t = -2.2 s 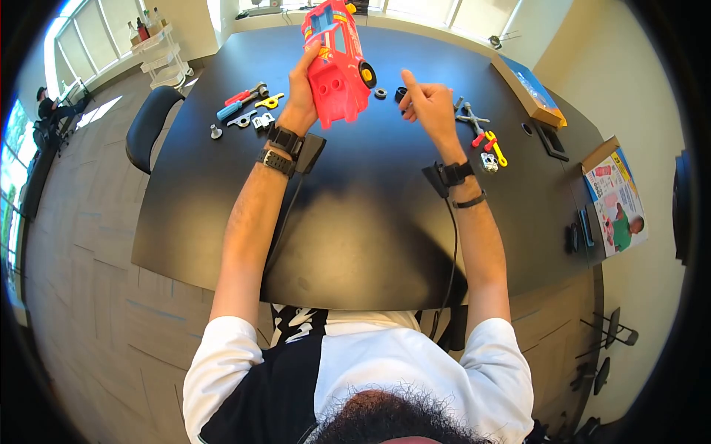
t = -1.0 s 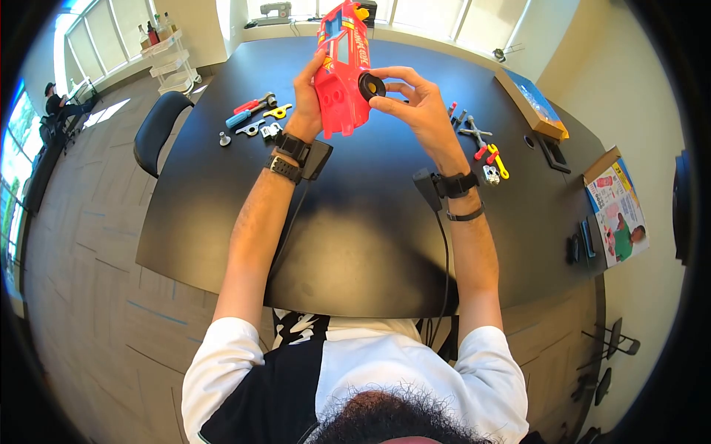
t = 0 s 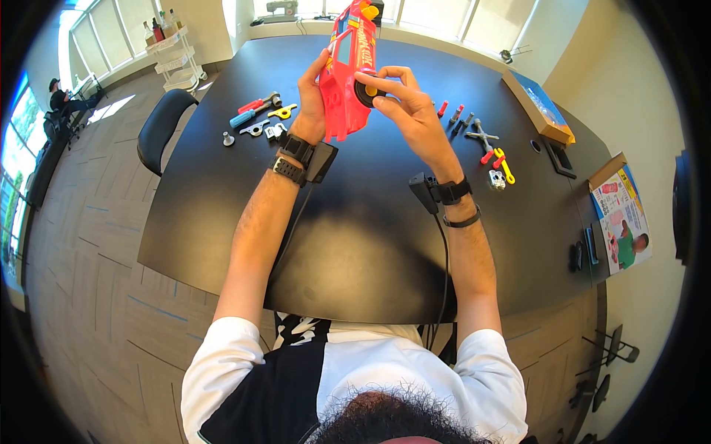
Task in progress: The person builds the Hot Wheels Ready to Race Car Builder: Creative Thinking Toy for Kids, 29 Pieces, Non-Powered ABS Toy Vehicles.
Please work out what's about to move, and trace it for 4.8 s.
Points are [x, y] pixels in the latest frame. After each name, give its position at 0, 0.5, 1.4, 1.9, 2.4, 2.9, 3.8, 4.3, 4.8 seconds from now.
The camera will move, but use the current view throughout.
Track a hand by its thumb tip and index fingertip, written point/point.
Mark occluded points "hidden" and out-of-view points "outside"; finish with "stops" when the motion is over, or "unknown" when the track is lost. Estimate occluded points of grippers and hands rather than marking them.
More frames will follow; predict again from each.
red toy car body: [349, 71] [350, 68] [345, 68] [335, 65] [336, 70] [337, 69] [343, 67] stops
black wheel rim disc: [368, 90] [371, 88] [367, 86] [358, 76] [358, 77] [360, 79] [372, 83] [379, 89] [379, 89]
black toy bolt: [454, 131] [454, 131] [454, 131] [454, 131] [450, 128] [447, 125] [373, 82] [381, 89] [380, 89]
left hand: [323, 47]/[356, 50] [321, 45]/[357, 49] [317, 44]/[352, 48] [305, 44]/[337, 41] [302, 44]/[337, 50] [308, 44]/[340, 45] [318, 44]/[349, 45] [323, 44]/[352, 46] [326, 44]/[355, 47]
right hand: [377, 100]/[362, 76] [367, 99]/[370, 68] [372, 96]/[370, 73] [453, 66]/[448, 65] [459, 116]/[458, 110] [449, 129]/[448, 127] [388, 79]/[388, 70] [411, 67]/[404, 85] [407, 83]/[403, 88]

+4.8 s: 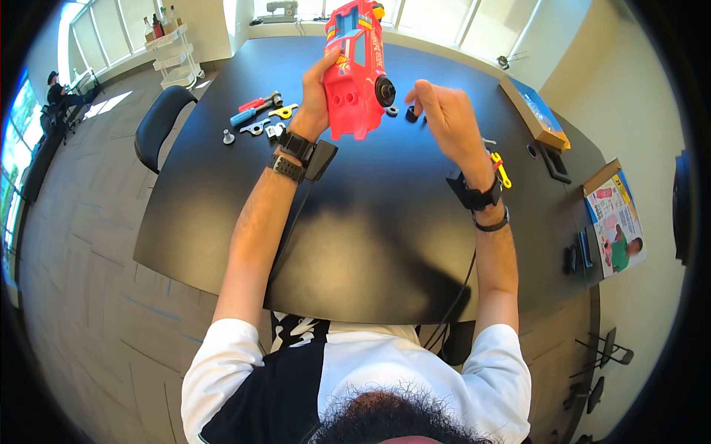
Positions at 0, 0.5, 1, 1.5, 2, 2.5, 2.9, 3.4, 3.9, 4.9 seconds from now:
small black toy wheel: [412, 114] [412, 114] [412, 114] [412, 114] [412, 114] [412, 114] [412, 114] [411, 113] [410, 64] [374, 10]
right hand: [414, 87]/[409, 92] [403, 87]/[401, 93] [392, 106]/[401, 95] [407, 87]/[408, 77] [408, 89]/[404, 95] [397, 95]/[401, 89] [428, 68]/[423, 85] [410, 117]/[415, 111] [408, 66]/[414, 54] [387, 66]/[393, 82]

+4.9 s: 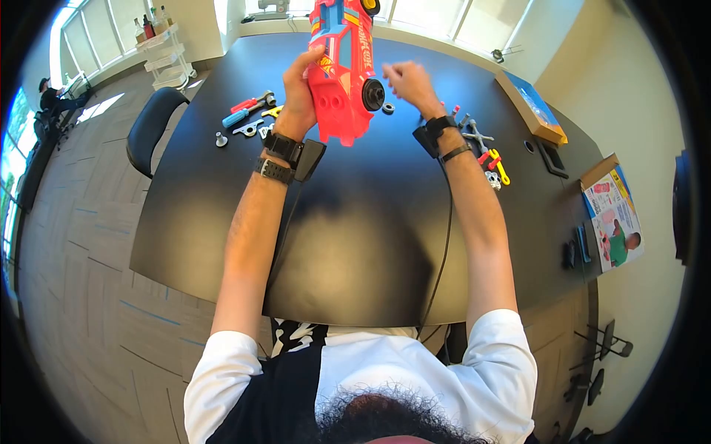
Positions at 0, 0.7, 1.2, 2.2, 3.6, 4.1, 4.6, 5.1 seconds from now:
small black toy wheel: [370, 6] [369, 8] [385, 4] [381, 8] [357, 1] [377, 6] [385, 10] [385, 11]
gray wheel rim ring: [388, 109] [397, 66] [392, 6] [385, 8] [360, 3] [378, 7] [388, 11] [387, 10]
left hand: [317, 44]/[343, 46] [316, 47]/[340, 48] [329, 47]/[357, 48] [325, 47]/[357, 49] [310, 45]/[339, 46] [324, 47]/[353, 48] stops
right hand: [383, 63]/[389, 79] [388, 71]/[391, 58] [385, 16]/outside [396, 15]/outside [406, 102]/[406, 100] [408, 11]/outside [400, 19]/[411, 22] [421, 4]/[412, 20]

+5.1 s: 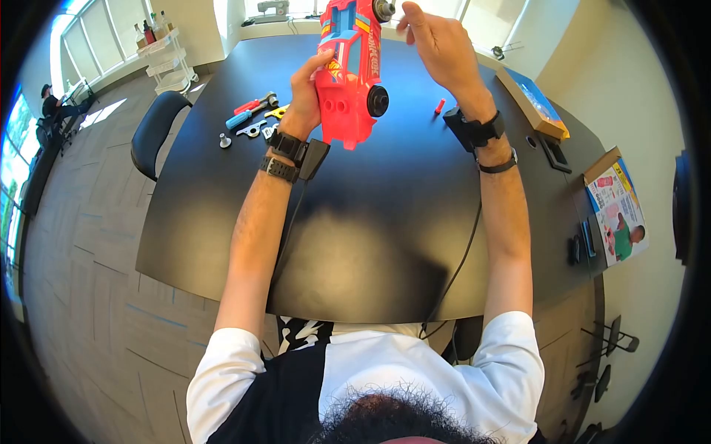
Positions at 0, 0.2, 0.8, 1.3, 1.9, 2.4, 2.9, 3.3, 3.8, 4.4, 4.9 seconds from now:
red toy car body: [349, 72] [350, 71] [358, 73] [361, 74] [366, 59] [352, 64] [362, 69] [373, 74] [369, 70] [351, 64] [353, 67]
black wheel rim disc: [377, 101] [378, 102] [385, 109] [390, 110] hidden hidden hidden hidden hidden hidden hidden
black toy bolt: [382, 101] [382, 102] [390, 109] [396, 110] hidden hidden hidden hidden hidden hidden hidden
small black toy wheel: [381, 9] [382, 10] [394, 19] hidden hidden hidden hidden hidden hidden hidden hidden
gray wheel rim ring: [384, 9] [386, 10] [398, 18] hidden hidden hidden hidden hidden hidden hidden hidden
gray toy bolt: [390, 8] [390, 10] [404, 17] hidden hidden hidden hidden hidden hidden hidden hidden
chrome engine piece with two holes: hidden hidden hidden hidden hidden [497, 174] [484, 169] [400, 108] [385, 91] [368, 81] [367, 80]
red toy bolt: hidden hidden hidden hidden hidden [491, 157] [491, 157] [491, 157] [491, 157] [467, 132] [430, 97]
left hand: [329, 47]/[355, 49] [328, 47]/[354, 48] [339, 51]/[361, 55] [348, 54]/[366, 55] [319, 26]/[355, 32] [317, 35]/[372, 43] [328, 43]/[364, 42] [328, 49]/[367, 42] [327, 42]/[370, 45] [310, 40]/[356, 37] [309, 37]/[352, 39]
right hand: [416, 2]/[408, 17] [414, 4]/[406, 6] [406, 19]/[415, 18] [409, 17]/[405, 22] [397, 91]/[396, 72] [478, 134]/[492, 136] [484, 167]/[498, 174] [385, 112]/[414, 108] [408, 101]/[444, 75] [485, 150]/[483, 149] [428, 94]/[425, 83]

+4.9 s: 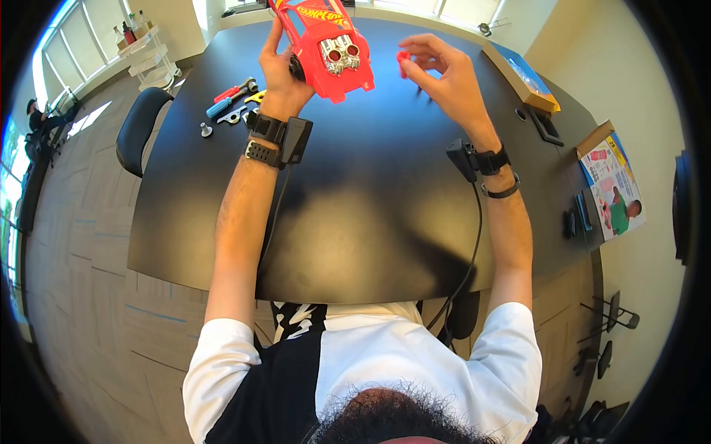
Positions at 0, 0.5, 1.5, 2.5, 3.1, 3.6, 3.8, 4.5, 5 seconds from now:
red toy car body: [327, 42] [332, 43] [335, 48] [342, 52] [344, 51] [344, 51] [348, 55] [335, 48] [335, 51]
chrome engine piece with two holes: [340, 53] [346, 59] [353, 66] [355, 75] [357, 76] [358, 79] [363, 79] [354, 68] [351, 66]
red toy bolt: [403, 63] [343, 60] [354, 71] [357, 79] [360, 79] [361, 81] [366, 81] [353, 73] [350, 70]
red toy bolt: [485, 131] [485, 131] [485, 131] [485, 131] [485, 131] [485, 131] [485, 131] [485, 131] [460, 117]
left hand: [278, 16]/[324, 15] [279, 17]/[324, 13] [286, 18]/[326, 14] [297, 20]/[336, 19] [298, 15]/[340, 13] [299, 17]/[340, 14] [303, 19]/[343, 18] [286, 18]/[328, 16] [280, 18]/[306, 13]
right hand: [404, 63]/[401, 52] [357, 62]/[358, 49] [349, 96]/[375, 61] [360, 79]/[375, 72] [358, 80]/[376, 74] [359, 84]/[374, 77] [366, 83]/[380, 83] [480, 113]/[486, 105] [458, 104]/[461, 100]

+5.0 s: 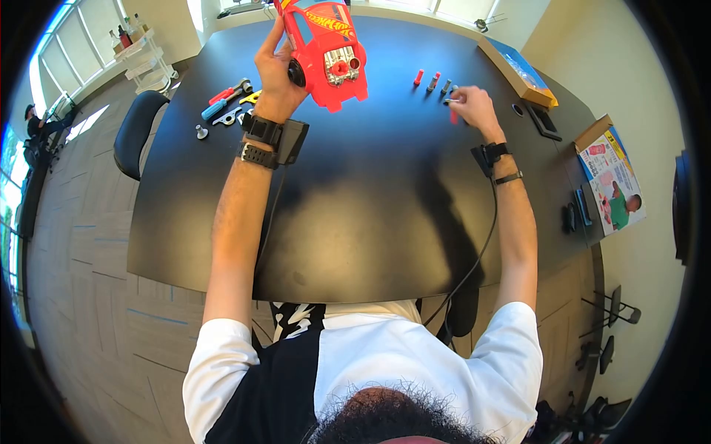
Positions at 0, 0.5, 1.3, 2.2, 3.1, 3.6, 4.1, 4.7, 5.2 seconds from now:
red toy car body: [327, 50] [327, 48] [326, 50] [328, 51] [337, 55] [359, 47] [361, 48] [348, 52] [347, 50]
chrome engine piece with two holes: [342, 64] [342, 65] [342, 67] [345, 71] [346, 77] [368, 62] [368, 72] [356, 82] [358, 84]
red toy bolt: [340, 69] [339, 68] [340, 71] [344, 75] [337, 79] [360, 62] [361, 71] [348, 85] [349, 88]
red toy bolt: [454, 113] [348, 66] [365, 66] [329, 72] [354, 75] [399, 56] [429, 73] [417, 79] [429, 83]
chrome ribbed engine piece: [245, 118] [245, 118] [245, 118] [245, 118] [245, 118] [245, 118] [254, 109] outside outside
left hand: [271, 19]/[298, 13] [281, 22]/[314, 12] [275, 22]/[310, 14] [276, 19]/[317, 16] [297, 16]/[332, 18] [288, 71]/[278, 61] [258, 111]/[253, 107] [343, 6]/outside outside
right hand: [453, 100]/[456, 96] [372, 65]/[372, 49] [364, 82]/[378, 60] [359, 86]/[376, 63] [363, 56]/[376, 55] [381, 35]/[369, 35] [381, 44]/[372, 42] [361, 52]/[360, 47] [364, 53]/[360, 45]

